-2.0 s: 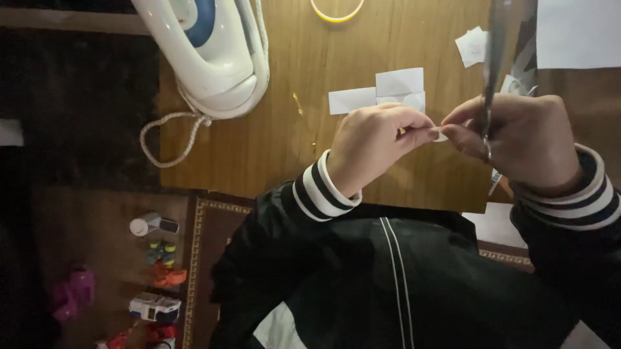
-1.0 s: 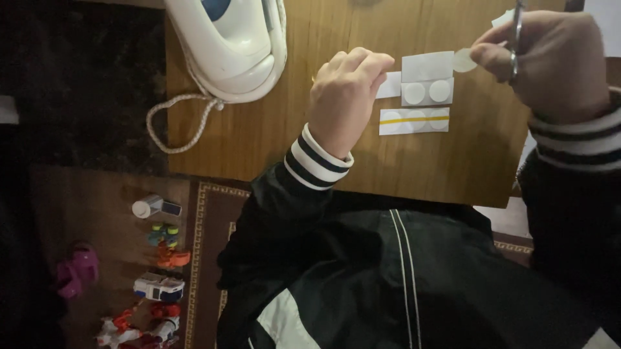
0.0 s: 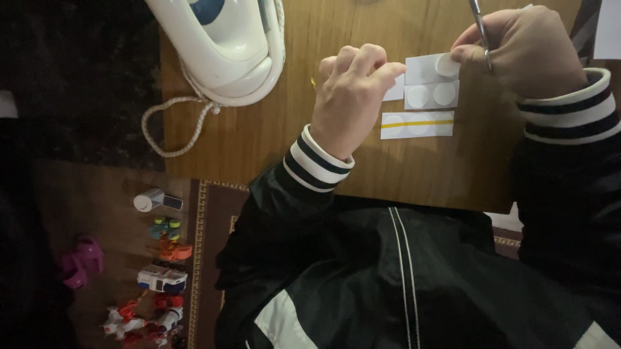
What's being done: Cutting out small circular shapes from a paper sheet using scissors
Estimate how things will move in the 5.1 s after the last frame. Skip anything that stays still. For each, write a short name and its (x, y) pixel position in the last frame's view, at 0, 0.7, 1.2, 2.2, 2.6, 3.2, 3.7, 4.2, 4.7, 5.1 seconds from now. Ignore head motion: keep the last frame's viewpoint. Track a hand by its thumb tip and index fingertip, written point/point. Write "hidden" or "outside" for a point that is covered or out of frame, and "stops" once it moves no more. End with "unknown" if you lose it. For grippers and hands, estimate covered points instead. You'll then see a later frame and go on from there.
metal scissors: (479, 21) (463, 28) (462, 29) (473, 25) (502, 19) (560, 10) outside (572, 3) (603, 13) (610, 46)
white paper piece with red print: (530, 35) (530, 35) (530, 35) (530, 35) (530, 35) (530, 35) (534, 28) (533, 35) (544, 49) (536, 108)
left hand: (385, 79)/(398, 72) (379, 74)/(394, 76) (382, 73)/(393, 77) (381, 73)/(393, 78) (381, 72)/(393, 75) (389, 66)/(393, 73) (387, 68)/(394, 71) (385, 63)/(390, 69) (382, 63)/(387, 67) (401, 70)/(406, 68)
right hand: (451, 55)/(458, 54) (445, 56)/(455, 58) (445, 56)/(453, 60) (446, 61)/(473, 60) (475, 47)/(492, 51) (519, 40)/(562, 15) (516, 44)/(545, 21) (528, 28)/(559, 25) (546, 38)/(565, 63) (542, 92)/(550, 99)

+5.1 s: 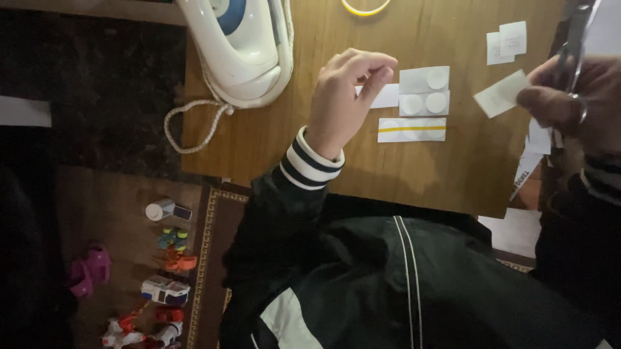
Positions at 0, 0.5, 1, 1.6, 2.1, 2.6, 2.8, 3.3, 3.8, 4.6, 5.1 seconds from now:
metal scissors: (574, 50) (573, 56) (531, 127) (512, 120) (510, 122) (507, 121) (508, 121) (510, 122) (510, 127) (545, 134) (514, 147)
white paper piece with red print: (503, 94) (508, 119) (509, 74) (506, 77) (504, 78) (502, 78) (502, 78) (500, 77) (501, 80) (500, 88) (502, 100)
left hand: (390, 69)/(395, 68) (496, 130)/(481, 128) (499, 91)/(488, 96) (500, 92)/(483, 105) (497, 93)/(485, 103) (496, 92)/(482, 104) (493, 93)/(481, 102) (493, 90)/(481, 100) (491, 92)/(481, 99) (485, 99)/(473, 105) (485, 108)/(462, 111)
right hand: (519, 92)/(528, 99) (515, 107)/(526, 111) (481, 171)/(480, 164) (467, 160)/(469, 160) (470, 162)/(474, 166) (469, 161)/(476, 167) (470, 161)/(475, 167) (473, 163)/(477, 171) (475, 168)/(481, 176) (505, 183)/(505, 185) (485, 186)/(493, 189)

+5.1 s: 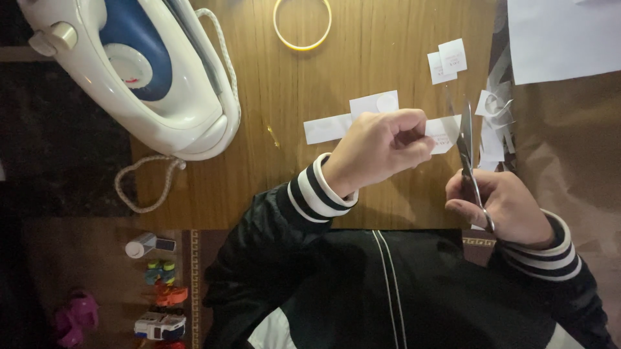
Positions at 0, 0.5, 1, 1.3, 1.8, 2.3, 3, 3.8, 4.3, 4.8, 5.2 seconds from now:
metal scissors: (467, 163) (465, 162) (464, 163) (465, 163) (465, 161) (466, 164) (466, 168) (464, 170) (463, 170) (462, 171) (491, 177)
white paper piece with red print: (442, 134) (442, 136) (441, 137) (441, 137) (441, 137) (439, 137) (436, 140) (431, 143) (429, 139) (433, 125) (429, 118)
left hand: (428, 142)/(406, 149) (427, 144)/(406, 152) (428, 146)/(405, 152) (427, 146)/(405, 153) (426, 144)/(414, 151) (427, 139)/(419, 146) (424, 137)/(415, 144) (422, 134)/(414, 140) (437, 137)/(426, 133) (431, 134)/(422, 147) (426, 127)/(414, 137)
right hand: (446, 204)/(453, 205) (443, 202)/(454, 206) (442, 204)/(452, 205) (442, 203)/(451, 204) (444, 202)/(455, 208) (451, 206)/(464, 212) (452, 208)/(464, 220) (454, 211)/(466, 222) (452, 212)/(463, 221) (441, 212)/(456, 220) (467, 225)/(480, 223)

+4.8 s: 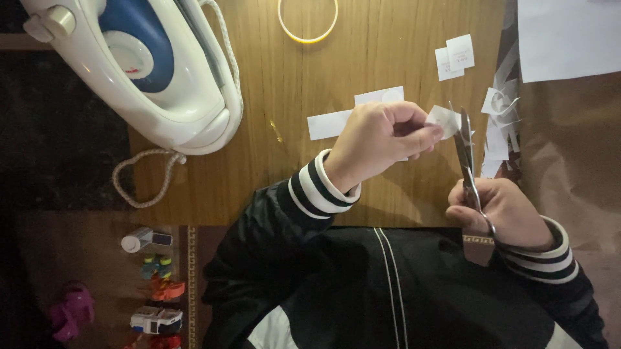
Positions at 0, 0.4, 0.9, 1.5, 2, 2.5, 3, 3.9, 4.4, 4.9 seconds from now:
metal scissors: (468, 169) (497, 175) (480, 189) (469, 159) (467, 158) (469, 159) (470, 160) (472, 165) stops
white paper piece with red print: (443, 121) (440, 114) (448, 114) (448, 128) (447, 130) (446, 129) (447, 132) (444, 133) (441, 134) (439, 135)
left hand: (441, 131)/(431, 144) (436, 123)/(423, 133) (440, 123)/(432, 134) (442, 136)/(429, 145) (442, 139)/(420, 149) (441, 138)/(428, 146) (440, 137)/(429, 143) (438, 132)/(431, 137) stops
right hand: (446, 210)/(461, 218) (472, 223)/(484, 221) (463, 233)/(480, 231) (445, 202)/(457, 205) (444, 198)/(457, 204) (448, 199)/(460, 205) (453, 201)/(465, 210) (458, 206)/(468, 213) (457, 208)/(470, 217) (456, 209)/(468, 219)

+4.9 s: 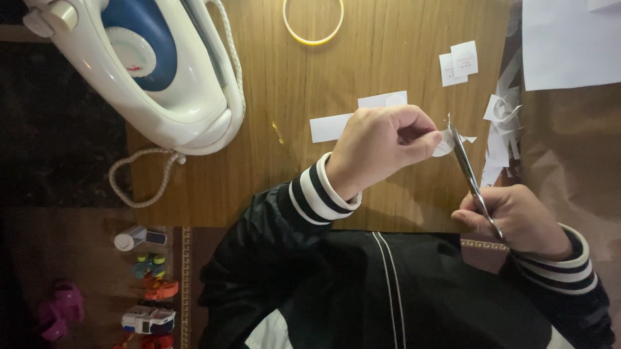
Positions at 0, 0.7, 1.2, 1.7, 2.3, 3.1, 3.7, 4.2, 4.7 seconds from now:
metal scissors: (469, 174) (469, 173) (467, 170) (470, 170) (472, 169) (473, 174) (479, 181) (572, 172) (527, 163)
white paper piece with red print: (442, 143) (453, 144) (451, 148) (451, 148) (450, 147) (448, 148) (452, 151) (450, 132) (375, 131)
left hand: (438, 138)/(432, 142) (449, 151)/(434, 157) (446, 155)/(432, 160) (445, 152)/(432, 159) (443, 148)/(436, 152) (445, 145)/(433, 154) (446, 148)/(430, 153) (441, 132)/(432, 145) (369, 124)/(354, 130)
right hand: (455, 216)/(467, 226) (447, 215)/(461, 218) (447, 209)/(459, 214) (450, 211)/(463, 218) (455, 211)/(467, 221) (458, 215)/(471, 224) (466, 215)/(481, 227) (514, 190)/(504, 169) (467, 183)/(472, 158)

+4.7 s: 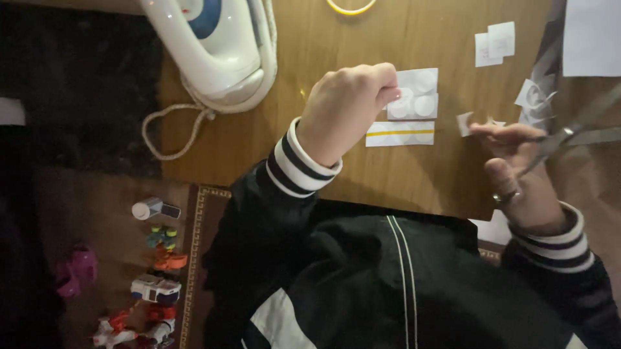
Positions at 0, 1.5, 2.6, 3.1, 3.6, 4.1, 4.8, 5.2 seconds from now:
metal scissors: (557, 141) (541, 153) (540, 147) (538, 144) (536, 145) (536, 144) (534, 145) (565, 137)
white paper piece with red print: (403, 99) hidden hidden hidden (403, 82) stops
paper offcut with round notch: (466, 124) (513, 109) stops
left hand: (398, 92)/(382, 97) (378, 60)/(397, 68) (376, 64)/(394, 75) (382, 60)/(398, 72) (386, 78)/(390, 69) (393, 84)/(393, 67) (373, 85)/(388, 73) (377, 85)/(388, 69)
right hand: (491, 160)/(498, 136) (483, 179)/(480, 162) (483, 173)/(477, 160) (482, 172)/(476, 159) (481, 173)/(474, 160) (481, 171)/(474, 161) (480, 172)/(473, 161) (504, 150)/(487, 143)

